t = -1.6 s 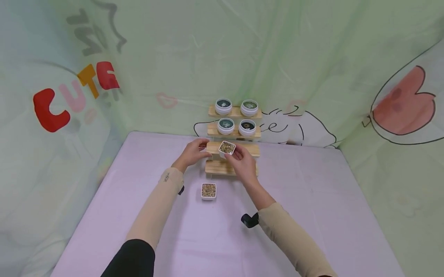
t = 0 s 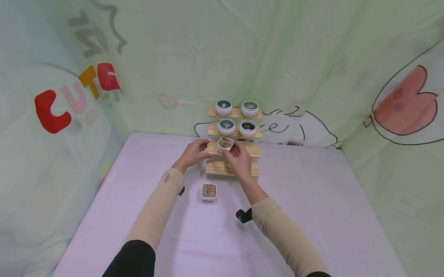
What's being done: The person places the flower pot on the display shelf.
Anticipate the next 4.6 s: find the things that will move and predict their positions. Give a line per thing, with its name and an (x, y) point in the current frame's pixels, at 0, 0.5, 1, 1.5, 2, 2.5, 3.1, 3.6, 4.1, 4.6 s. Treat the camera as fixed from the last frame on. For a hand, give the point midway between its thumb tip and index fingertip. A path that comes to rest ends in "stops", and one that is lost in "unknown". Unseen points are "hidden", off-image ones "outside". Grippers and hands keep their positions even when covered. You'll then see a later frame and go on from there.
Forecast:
square white flower pot: (210, 192) (210, 192) (210, 192) (210, 192) (210, 192) (209, 192) (210, 192) (214, 190) (223, 179) (236, 165)
right hand: (238, 145) (239, 155) (235, 171) (231, 184) (226, 190) (223, 191) (224, 192) (228, 190) (238, 179) (249, 165)

